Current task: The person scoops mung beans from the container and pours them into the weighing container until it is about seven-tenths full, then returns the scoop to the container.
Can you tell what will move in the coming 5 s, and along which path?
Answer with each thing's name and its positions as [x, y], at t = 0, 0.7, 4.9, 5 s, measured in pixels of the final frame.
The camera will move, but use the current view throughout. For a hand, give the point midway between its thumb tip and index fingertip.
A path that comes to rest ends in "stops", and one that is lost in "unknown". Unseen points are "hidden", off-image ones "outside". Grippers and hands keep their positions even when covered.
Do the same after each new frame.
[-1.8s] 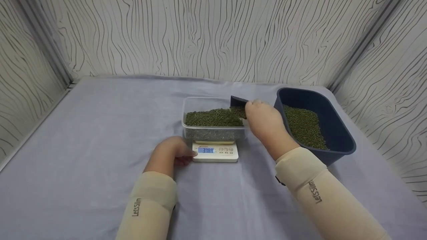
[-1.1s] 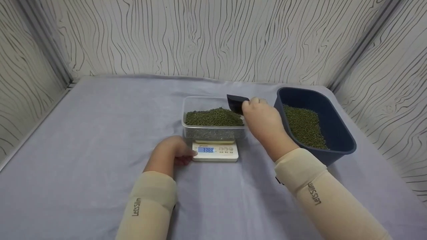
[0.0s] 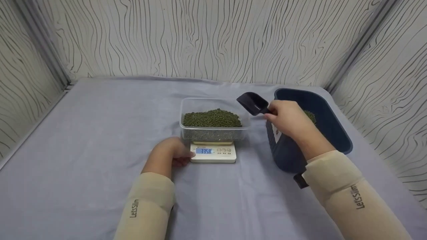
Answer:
black plastic scoop: [253, 103] [294, 107] hidden [298, 126]
right hand: [271, 122] [314, 123] unknown

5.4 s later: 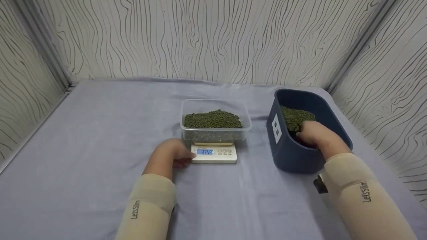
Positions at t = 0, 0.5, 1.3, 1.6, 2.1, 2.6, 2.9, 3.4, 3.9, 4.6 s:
black plastic scoop: [298, 123] [296, 120] [297, 119] [298, 118] [298, 118] [297, 118] [298, 116] [299, 114] [295, 108] [264, 105]
right hand: [303, 142] [304, 138] [310, 136] [314, 135] [316, 135] [316, 135] [317, 134] [317, 131] [314, 125] [285, 122]

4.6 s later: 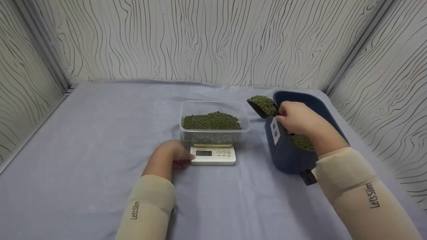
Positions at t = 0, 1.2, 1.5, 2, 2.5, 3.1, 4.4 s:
black plastic scoop: [263, 107] [232, 115] [231, 116] [231, 116] [231, 113] [232, 107] [252, 104]
right hand: [284, 124] [251, 129] [250, 127] [249, 125] [248, 124] [249, 121] [275, 119]

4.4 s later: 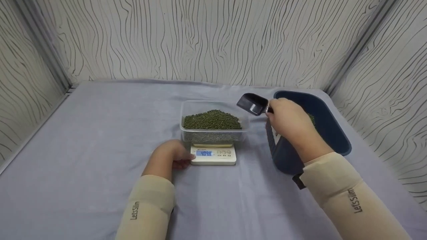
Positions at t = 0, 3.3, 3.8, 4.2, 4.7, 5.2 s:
black plastic scoop: [253, 104] hidden hidden hidden [297, 132] [296, 124]

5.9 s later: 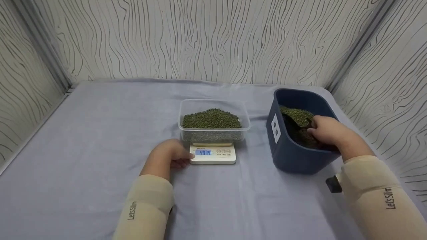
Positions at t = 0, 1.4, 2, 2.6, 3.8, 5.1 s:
black plastic scoop: [298, 119] [302, 114] [290, 104] [255, 104] [218, 113] [206, 107]
right hand: [315, 135] [323, 131] [310, 120] [277, 118] [236, 123] [228, 115]

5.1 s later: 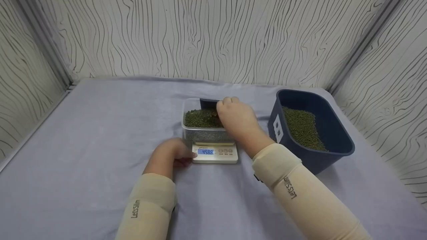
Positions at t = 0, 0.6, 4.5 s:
black plastic scoop: [209, 107] [210, 105] [298, 136]
right hand: [231, 115] [232, 114] [308, 151]

